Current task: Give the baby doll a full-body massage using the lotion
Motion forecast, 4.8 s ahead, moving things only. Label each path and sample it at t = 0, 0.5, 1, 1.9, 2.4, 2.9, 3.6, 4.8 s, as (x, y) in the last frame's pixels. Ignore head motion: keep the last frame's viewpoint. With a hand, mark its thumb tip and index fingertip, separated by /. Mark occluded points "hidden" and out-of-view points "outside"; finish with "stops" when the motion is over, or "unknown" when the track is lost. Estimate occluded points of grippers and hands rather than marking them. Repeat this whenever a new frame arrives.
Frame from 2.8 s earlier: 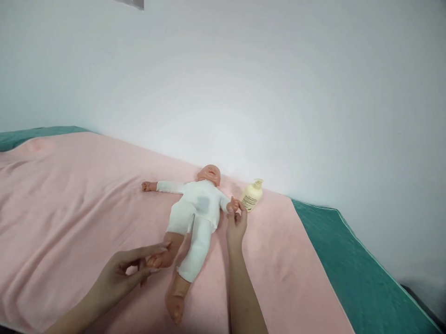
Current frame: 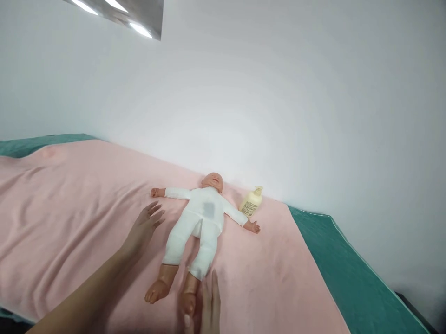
left hand: (160, 211)/(158, 202) (163, 185)/(166, 187) (169, 180)/(167, 178) (197, 197)/(198, 192) (162, 185)/(160, 183) (163, 183)/(161, 183) (203, 206)/(205, 205) (161, 187)/(160, 187)

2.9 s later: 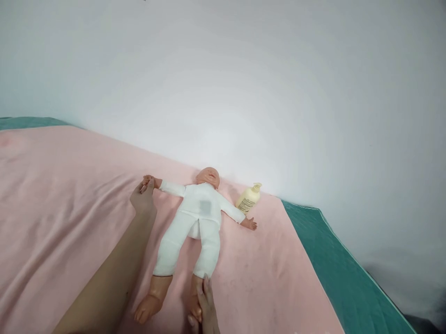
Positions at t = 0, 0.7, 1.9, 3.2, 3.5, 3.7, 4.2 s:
left hand: (153, 180)/(151, 179) (200, 206)/(202, 205) (151, 184)/(151, 184) (160, 180)/(159, 179) (149, 186)/(153, 186) (149, 188)/(152, 188) (178, 184)/(175, 179)
right hand: (190, 306)/(198, 283) (214, 228)/(216, 212) (192, 300)/(196, 275) (210, 277)/(214, 254) (191, 308)/(196, 280) (188, 306)/(193, 283) (219, 263)/(223, 243)

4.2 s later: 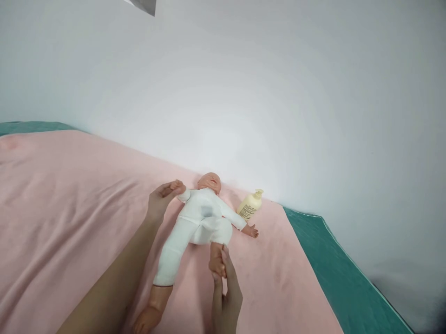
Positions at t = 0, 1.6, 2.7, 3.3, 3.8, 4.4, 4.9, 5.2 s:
left hand: (180, 189)/(177, 184) (152, 187)/(152, 186) (179, 188)/(173, 183) (154, 188)/(153, 189) (174, 186)/(171, 183) (200, 212)/(202, 206) (158, 184)/(156, 184) (152, 190)/(152, 190)
right hand: (220, 271)/(224, 250) (194, 268)/(202, 250) (227, 258)/(234, 242) (202, 180)/(207, 176) (212, 278)/(218, 255) (219, 242)/(223, 226) (210, 304)/(212, 278) (198, 312)/(210, 281)

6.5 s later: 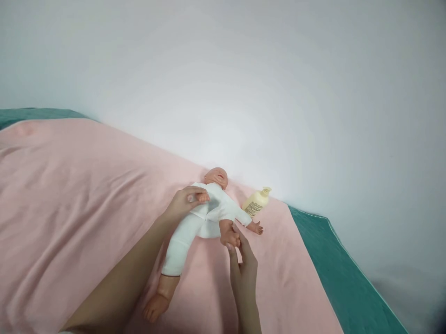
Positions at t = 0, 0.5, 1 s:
left hand: (204, 199)/(206, 193) (175, 179)/(167, 174) (171, 184)/(152, 181)
right hand: (230, 243)/(233, 227) (215, 304)/(218, 282) (208, 308)/(215, 287)

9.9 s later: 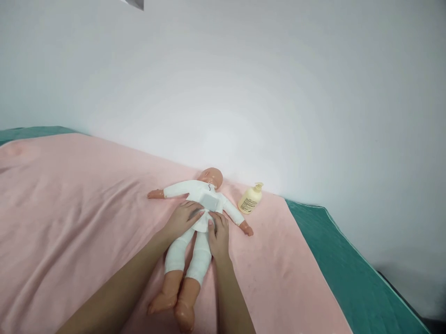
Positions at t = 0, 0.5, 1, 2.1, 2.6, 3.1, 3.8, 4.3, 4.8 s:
left hand: (203, 211)/(205, 210) (208, 187)/(209, 192) (206, 191)/(206, 195) (206, 191)/(208, 188) (201, 218)/(201, 221) (200, 217)/(200, 220) (203, 207)/(202, 211) (204, 207)/(204, 211) unknown
right hand: (211, 219)/(208, 213) (221, 192)/(215, 197) (216, 195)/(211, 197) (216, 195)/(214, 191) (212, 219)/(206, 224) (212, 216)/(206, 219) (214, 209)/(207, 213) (213, 209)/(207, 213) (213, 205)/(208, 211)

